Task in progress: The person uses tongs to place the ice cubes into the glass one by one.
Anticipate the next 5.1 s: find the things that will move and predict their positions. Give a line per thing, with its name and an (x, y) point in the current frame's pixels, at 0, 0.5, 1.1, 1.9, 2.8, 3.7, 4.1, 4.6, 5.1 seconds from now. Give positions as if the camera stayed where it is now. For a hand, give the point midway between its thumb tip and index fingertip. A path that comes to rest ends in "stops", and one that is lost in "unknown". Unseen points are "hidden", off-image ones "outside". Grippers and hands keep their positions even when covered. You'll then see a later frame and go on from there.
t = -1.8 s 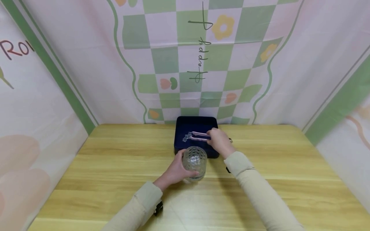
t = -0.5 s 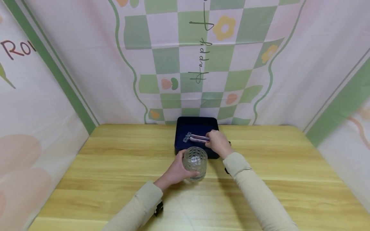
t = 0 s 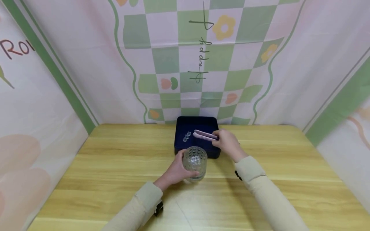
pink tongs: (206, 135) (208, 138) (209, 154) (206, 155) (204, 138) (199, 133) stops
clear ice cube: (195, 133) (194, 134) (195, 151) (191, 154) hidden hidden hidden hidden hidden
right hand: (221, 139) (225, 141) (226, 155) (222, 157) (218, 141) (212, 137) stops

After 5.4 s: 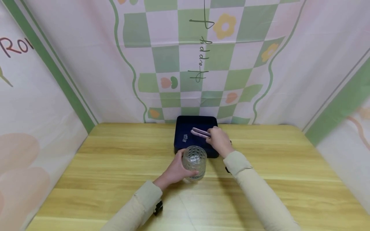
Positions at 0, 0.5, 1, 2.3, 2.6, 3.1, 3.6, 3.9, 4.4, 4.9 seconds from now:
pink tongs: (202, 133) (206, 134) (208, 143) (209, 152) (209, 152) (207, 147) (202, 133) (199, 133) (197, 134) (195, 134)
clear ice cube: (193, 130) (195, 130) (194, 138) (194, 150) hidden hidden hidden hidden hidden hidden
right hand: (215, 137) (220, 138) (226, 147) (225, 155) (224, 155) (222, 150) (216, 136) (213, 134) (210, 135) (208, 135)

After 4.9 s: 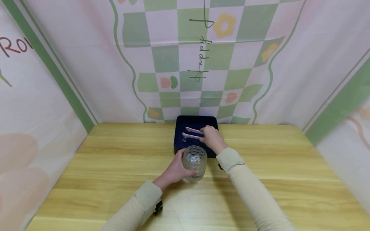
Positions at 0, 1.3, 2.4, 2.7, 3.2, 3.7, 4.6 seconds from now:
pink tongs: (195, 133) (195, 136) (201, 133) (203, 131) (206, 139) (207, 150) (208, 153)
clear ice cube: (185, 136) (186, 135) (191, 131) (192, 128) (192, 136) (193, 148) hidden
right hand: (208, 135) (208, 138) (214, 134) (217, 134) (222, 141) (226, 153) (224, 153)

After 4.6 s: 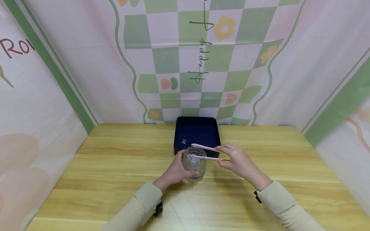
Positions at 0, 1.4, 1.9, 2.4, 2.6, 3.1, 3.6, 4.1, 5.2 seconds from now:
pink tongs: (208, 153) (195, 139) (194, 141) (195, 140) (198, 137) (204, 136) (206, 148) (210, 154) (210, 155)
clear ice cube: (184, 142) (184, 142) (184, 141) (185, 139) (186, 136) (191, 134) (191, 145) (195, 152) hidden
right hand: (223, 154) (208, 140) (208, 142) (209, 141) (212, 139) (220, 139) (223, 150) (226, 156) (226, 157)

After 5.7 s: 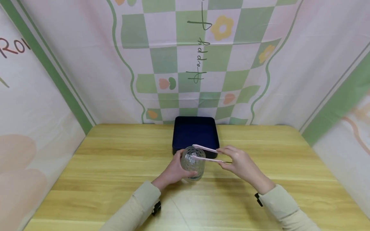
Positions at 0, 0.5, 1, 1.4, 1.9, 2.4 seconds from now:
pink tongs: (209, 154) (212, 147) (228, 135) (240, 135) (247, 140) (243, 142)
right hand: (225, 157) (228, 152) (241, 140) (251, 139) (257, 146) (252, 153)

